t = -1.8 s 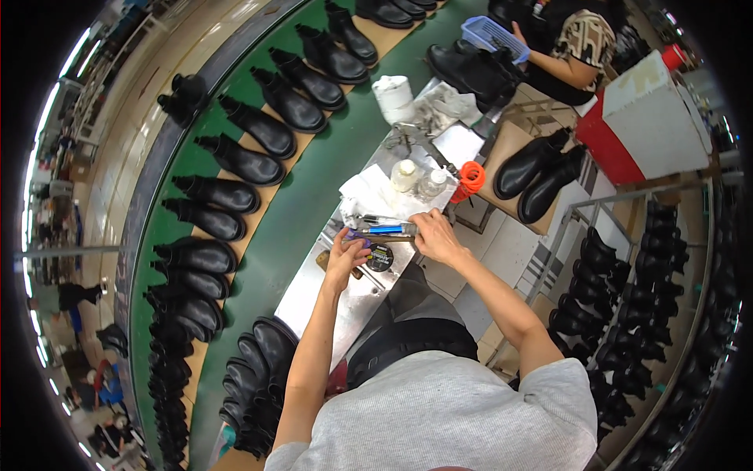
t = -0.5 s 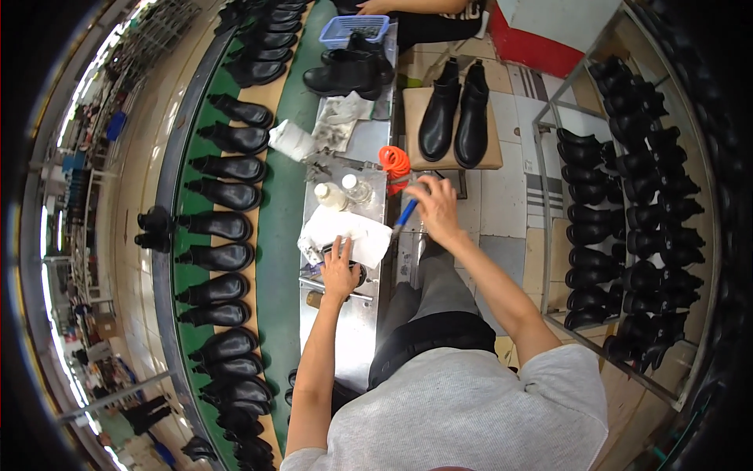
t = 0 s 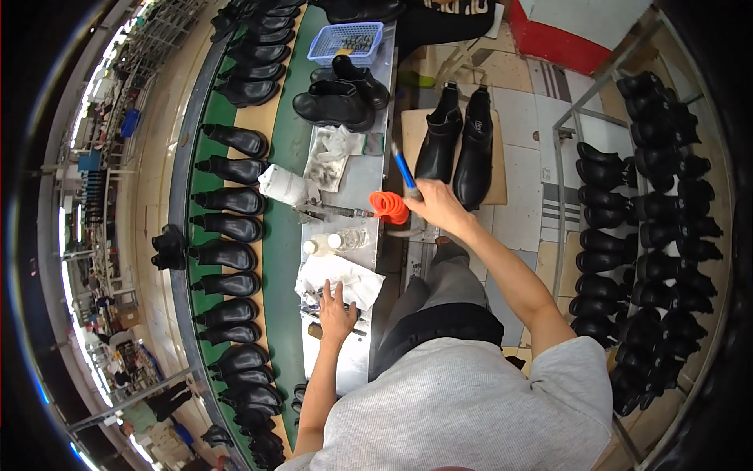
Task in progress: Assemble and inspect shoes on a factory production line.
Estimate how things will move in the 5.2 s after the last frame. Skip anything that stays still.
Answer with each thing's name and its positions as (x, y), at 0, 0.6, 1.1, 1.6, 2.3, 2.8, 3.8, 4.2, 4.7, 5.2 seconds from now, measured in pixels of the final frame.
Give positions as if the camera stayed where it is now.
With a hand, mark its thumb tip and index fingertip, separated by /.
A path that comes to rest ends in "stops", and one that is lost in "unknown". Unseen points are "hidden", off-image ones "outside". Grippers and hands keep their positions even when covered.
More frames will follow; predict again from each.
blue-handled tool with hose: (405, 172) (443, 228) (449, 241) (592, 316) (506, 169) (381, 107) (399, 137) (416, 141) (300, 138) (312, 155)
left hand: (352, 306)/(340, 284) (387, 279)/(386, 264) (386, 292)/(387, 279) (411, 313)/(415, 300) (384, 330)/(386, 315) (381, 328)/(377, 316) (445, 206)/(440, 200) (423, 201)/(435, 197) (437, 217)/(441, 222) (383, 282)/(386, 274)
right hand: (409, 200)/(417, 193) (440, 238)/(447, 231) (455, 251)/(457, 243) (586, 311)/(576, 294) (484, 200)/(483, 184) (369, 127)/(373, 125) (387, 159)/(389, 148) (402, 161)/(402, 154) (318, 152)/(311, 137) (375, 140)/(362, 139)

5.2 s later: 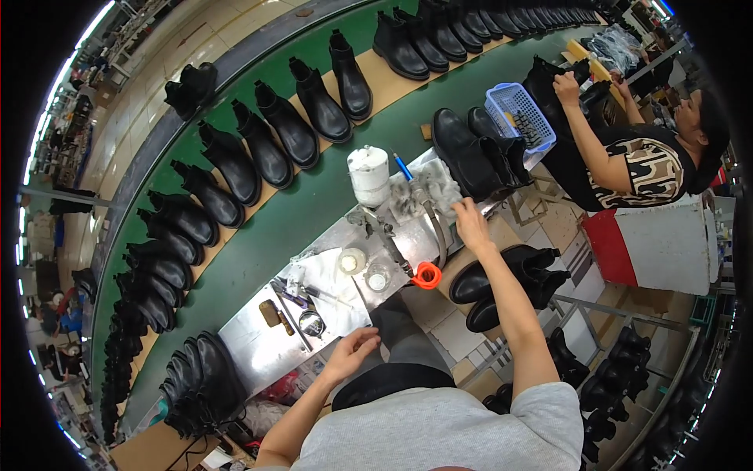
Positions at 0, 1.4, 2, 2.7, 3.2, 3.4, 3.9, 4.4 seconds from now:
stained white work glove: (441, 190) (341, 326) (412, 256) (369, 230) stops
black leather ankle boot: (133, 317) (133, 317) (133, 317) (133, 317) (133, 317) (133, 317) (146, 330) (147, 354)
left hand: (374, 341)/(378, 332) (365, 372)/(358, 372) (335, 391)/(334, 381) (299, 398)/(295, 392) (130, 345)/(130, 343) (121, 308)/(121, 308) (128, 311)/(126, 311) (163, 348)/(160, 344)
right hand: (461, 216)/(453, 205) (350, 322)/(353, 316) (443, 296)/(419, 282) (399, 235)/(391, 225) (261, 359)/(250, 342) (279, 345)/(264, 321) (297, 328)/(289, 315) (210, 321)/(218, 293)

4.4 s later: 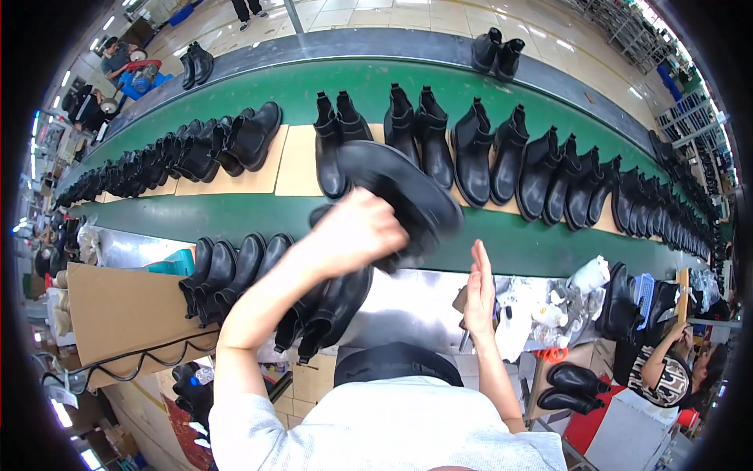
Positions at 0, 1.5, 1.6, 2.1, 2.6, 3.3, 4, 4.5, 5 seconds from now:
blue-handled tool with hose: hidden hidden hidden hidden hidden hidden (590, 290) (607, 340) (425, 340)
black leather ankle boot: (402, 198) (437, 291) (427, 295) (446, 282) (441, 289) (432, 295) (435, 294) (450, 295) (448, 291)
black leather ankle boot: (335, 226) (390, 279) (390, 270) (398, 267) (406, 304) stops
left hand: (381, 247)/(386, 240) (373, 279)/(404, 287) (389, 278)/(420, 287) (380, 264)/(408, 265) (412, 316)/(408, 295) (434, 319)/(436, 308) (429, 321)/(423, 308) (449, 341)/(451, 331) (448, 341)/(457, 322)
right hand: (470, 276)/(476, 253) (487, 297)/(465, 292) (491, 295)/(468, 288) (477, 300)/(479, 281) (468, 293)/(466, 291) (455, 319)/(468, 289) (589, 311)/(595, 308) (594, 360)/(597, 353) (444, 361)/(442, 360)

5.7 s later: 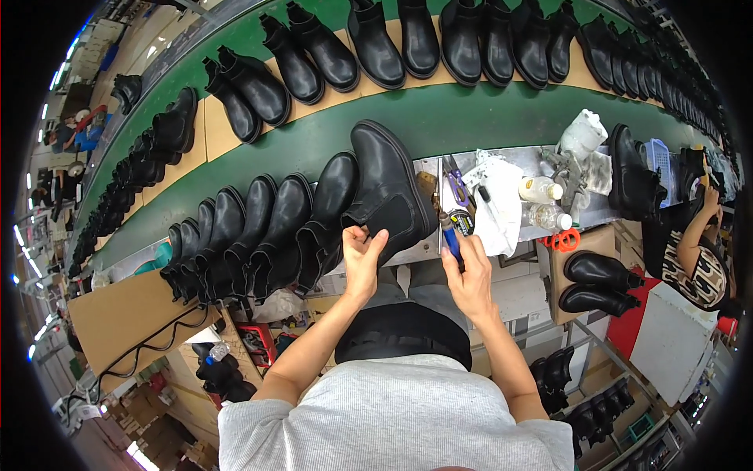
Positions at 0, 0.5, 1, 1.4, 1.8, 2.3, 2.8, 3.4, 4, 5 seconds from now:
blue-handled tool with hose: (451, 239) (425, 251) (424, 251) (426, 250) (424, 251) (424, 249) (424, 247) (422, 247) (616, 241) (586, 200)
black leather ankle boot: (388, 192) (386, 192) (387, 192) (386, 192) (386, 192) (387, 191) (386, 191) (385, 191) (395, 189) (418, 190)
left hand: (385, 237)/(366, 229) (395, 224)/(398, 219) (393, 225)/(398, 225) (393, 225)/(399, 225) (393, 224)/(399, 225) (394, 224)/(399, 225) (394, 223)/(401, 223) (395, 224)/(400, 223) (407, 215)/(405, 206) (398, 228)/(373, 206)
right hand: (444, 252)/(450, 230) (422, 260)/(433, 221) (421, 264)/(426, 225) (422, 264)/(426, 224) (422, 263)/(426, 225) (422, 261)/(426, 224) (422, 263)/(427, 225) (421, 261)/(427, 222) (604, 240)/(606, 243) (583, 215)/(595, 187)

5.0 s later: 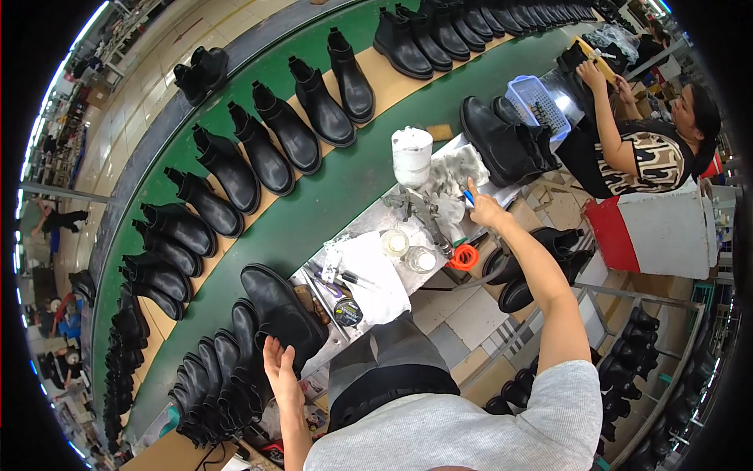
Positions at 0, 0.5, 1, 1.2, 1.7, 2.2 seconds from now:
blue-handled tool with hose: (471, 198) (477, 197) (455, 201) (467, 214) (491, 216) (470, 204)
left hand: (287, 350)/(268, 339) (282, 353)/(252, 340) (442, 201)/(445, 186) (444, 199)/(446, 182) (495, 211)/(486, 203) (453, 202)/(460, 173)
right hand: (476, 214)/(473, 178) (484, 212)/(478, 183) (462, 219)/(467, 185) (470, 231)/(480, 199) (484, 223)/(491, 218) (471, 215)/(476, 213)

